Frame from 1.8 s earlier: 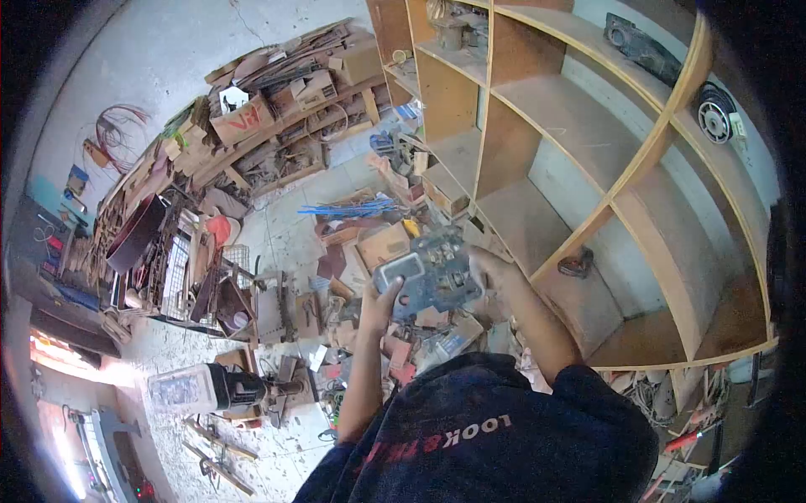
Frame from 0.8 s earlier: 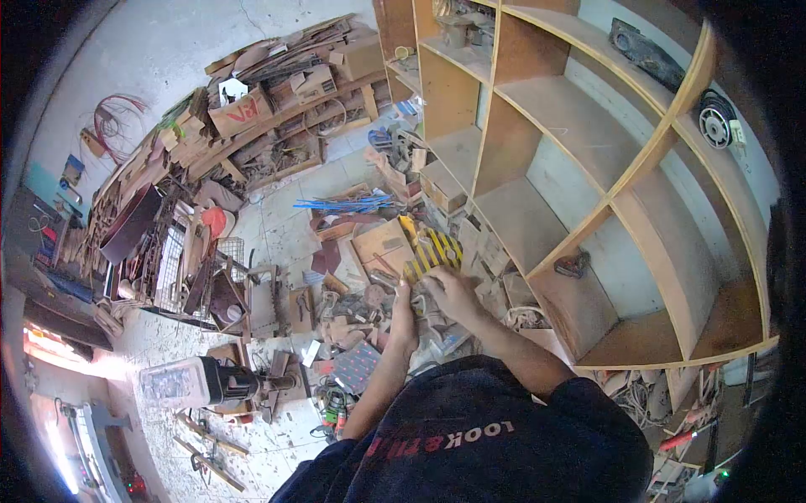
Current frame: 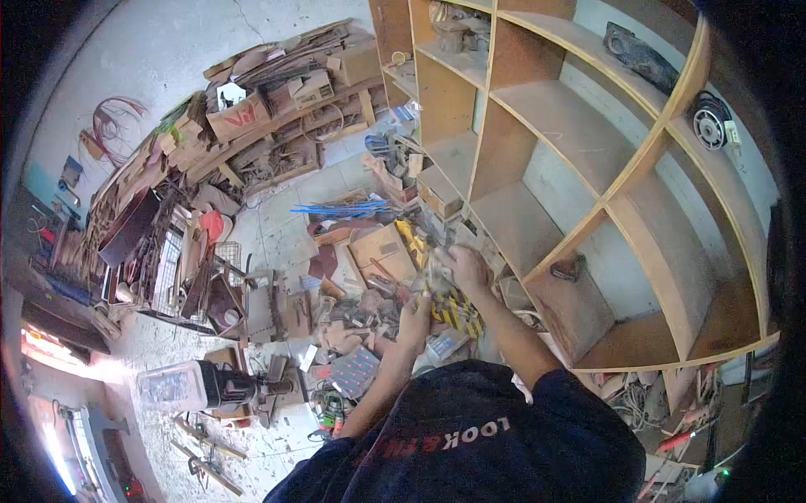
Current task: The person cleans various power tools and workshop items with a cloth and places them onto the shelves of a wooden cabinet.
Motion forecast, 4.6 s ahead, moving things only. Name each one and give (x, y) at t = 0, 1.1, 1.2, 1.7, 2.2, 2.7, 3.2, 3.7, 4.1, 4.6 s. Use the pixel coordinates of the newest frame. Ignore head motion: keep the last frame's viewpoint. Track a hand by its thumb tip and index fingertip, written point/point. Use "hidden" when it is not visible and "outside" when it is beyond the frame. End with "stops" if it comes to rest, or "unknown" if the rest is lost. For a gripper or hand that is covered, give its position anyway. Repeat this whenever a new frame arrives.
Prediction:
yellow and black striped tool base: (456, 312) (441, 297) (441, 293) (417, 261) (404, 244) (462, 236) (543, 244) stops
dusty cleaning cloth: (441, 267) (426, 256) (466, 238) (470, 244) (456, 256) (530, 340) (547, 402) (525, 374) (501, 359) (494, 386)
red and black box-shaped device: hidden hidden hidden hidden hidden hidden hidden hidden (373, 306) (381, 341)
left hand: (429, 290)/(439, 294) (421, 282)/(419, 280) (411, 289)/(415, 290) (396, 272)/(401, 270) (384, 254)/(388, 256) (437, 232)/(440, 232) (529, 220)/(529, 227) (544, 242)/(535, 225) (443, 287)/(433, 281) (394, 351)/(381, 343)
right hand: (441, 253)/(454, 256) (428, 251)/(436, 239) (453, 247)/(460, 241) (472, 225)/(475, 222) (453, 251)/(454, 240) (530, 328)/(528, 329) (546, 392)/(544, 400) (530, 363)/(530, 367) (508, 344)/(506, 344) (486, 376)/(488, 377)

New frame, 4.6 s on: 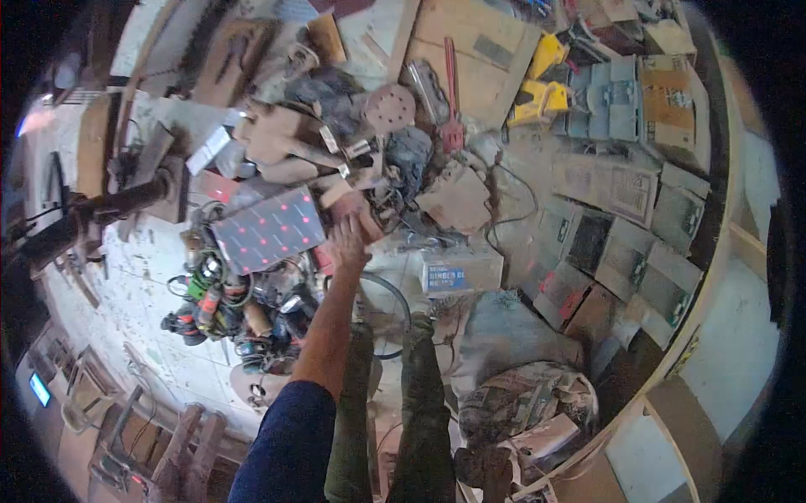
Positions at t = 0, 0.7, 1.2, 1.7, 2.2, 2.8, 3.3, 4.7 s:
dusty cleaning cloth: (481, 468) outside hidden hidden hidden hidden hidden hidden
red and black box-shaped device: (355, 219) outside hidden hidden hidden hidden hidden hidden
left hand: (365, 240)/(352, 210) outside unknown
right hand: (482, 440)/(481, 432) outside unknown

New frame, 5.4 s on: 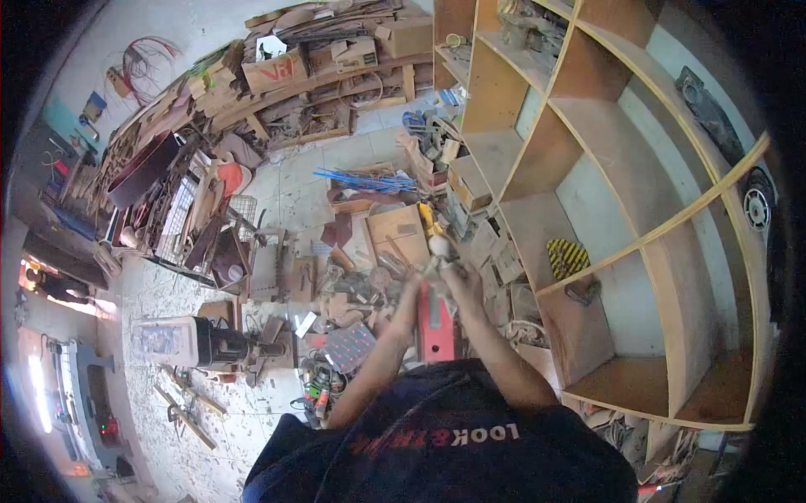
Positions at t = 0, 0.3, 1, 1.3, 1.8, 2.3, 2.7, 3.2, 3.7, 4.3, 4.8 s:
dusty cleaning cloth: (438, 269) (449, 261) (485, 284) (508, 290) (527, 317) (556, 363) (555, 361) (548, 358) (549, 344) (547, 346) (539, 350)
red and black box-shaped device: (436, 322) (427, 285) (443, 259) (505, 263) (558, 240) (566, 198) (562, 196) (556, 203) (560, 189) stops
left hand: (417, 270)/(441, 273) (402, 256)/(430, 255) (422, 235)/(447, 236) (492, 235)/(498, 244) (555, 229)/(553, 221) (561, 201)/(554, 186) (556, 200)/(544, 186) (559, 205)/(546, 192) (566, 187)/(546, 173) (564, 189)/(560, 169) (556, 206)/(545, 190)
right hand: (442, 264)/(446, 265) (449, 255)/(446, 245) (499, 278)/(486, 275) (525, 255)/(525, 246) (537, 303)/(535, 301) (544, 347)/(548, 350) (541, 347)/(546, 345) (533, 357)/(541, 350) (531, 337)/(538, 338) stops

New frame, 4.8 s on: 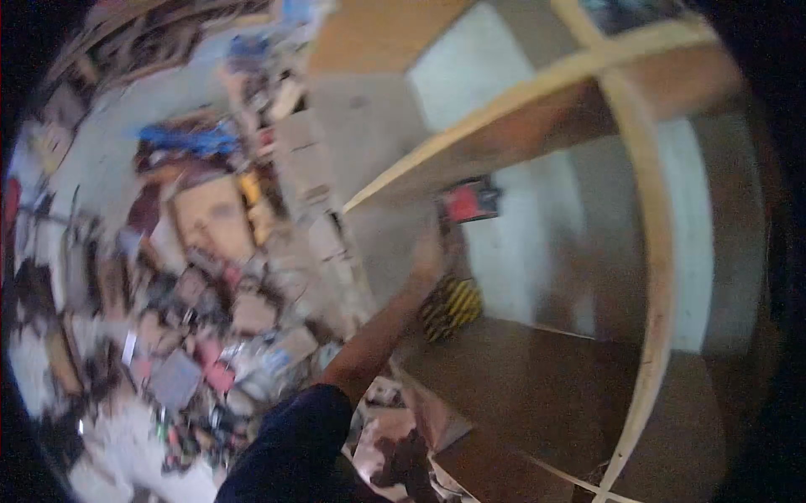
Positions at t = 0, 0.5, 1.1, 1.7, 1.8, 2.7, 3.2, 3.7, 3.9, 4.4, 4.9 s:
dusty cleaning cloth: (401, 459) (338, 432) (322, 447) (287, 444) (263, 435) (149, 483) hidden hidden hidden hidden hidden
flat grey box with red dots: (174, 380) (174, 380) (176, 379) (174, 380) (168, 383) (129, 479) (133, 496) hidden hidden hidden hidden
left hand: (451, 241)/(438, 207) (251, 409)/(246, 407) (167, 386)/(160, 391) (165, 395)/(163, 390) (161, 402)/(158, 395) outside/(104, 486) unknown
right hand: (390, 442)/(400, 429) (339, 442)/(345, 430) (323, 446)/(327, 440) (296, 436)/(295, 431) (269, 429)/(267, 423) (149, 492)/(168, 469) outside/(162, 480) unknown

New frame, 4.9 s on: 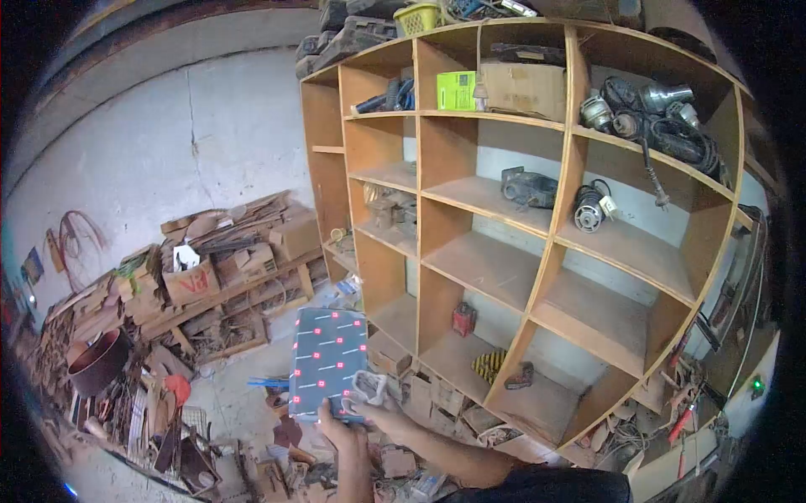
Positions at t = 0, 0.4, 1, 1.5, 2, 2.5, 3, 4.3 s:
dusty cleaning cloth: (368, 390) (432, 352) (540, 368) (528, 374) (518, 379) (479, 458) (539, 488) (373, 425)
flat grey box with red dots: (329, 365) (386, 299) (445, 70) (464, 54) (460, 59) hidden hidden hidden
plastic bag with red contents: outside outside outside outside outside outside outside (362, 488)
left hand: (332, 398)/(332, 387) (358, 335)/(364, 321) (405, 60)/(420, 62) (455, 57)/(433, 56) (474, 105)/(455, 89) outside outside (359, 472)/(365, 486)
right hand: (355, 394)/(358, 377) (422, 357)/(418, 349) (548, 372)/(543, 368) (537, 364)/(534, 364) (509, 373)/(506, 372) (488, 463)/(484, 455) (529, 494)/(530, 488) (366, 439)/(370, 433)

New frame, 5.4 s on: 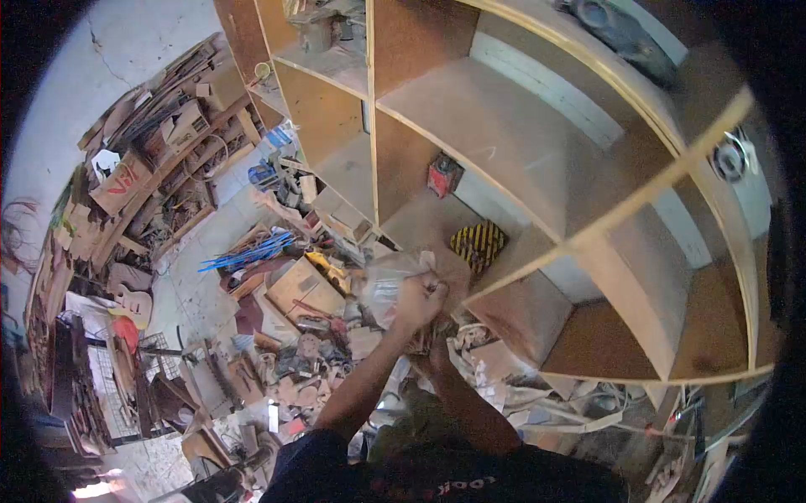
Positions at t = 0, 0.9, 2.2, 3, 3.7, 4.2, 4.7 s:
dusty cleaning cloth: (435, 340) (491, 244) hidden hidden (347, 430) (339, 396) (347, 343)
plastic bag with red contents: (401, 289) (458, 214) stops
orange and black angle grinder: (329, 477) (329, 477) (329, 477) (325, 473) (335, 460) (311, 451) (306, 435)
left hand: (441, 284)/(437, 285) (451, 238)/(440, 220) (355, 462)/(352, 463) (337, 459)/(325, 461) (334, 471)/(344, 465) (315, 491)/(309, 452) (287, 474)/(274, 466)
right hand: (447, 322)/(427, 324) (476, 231)/(472, 229) (455, 406)/(454, 398) (480, 385)/(486, 388) (351, 433)/(345, 425) (321, 403)/(314, 394) (326, 372)/(321, 335)

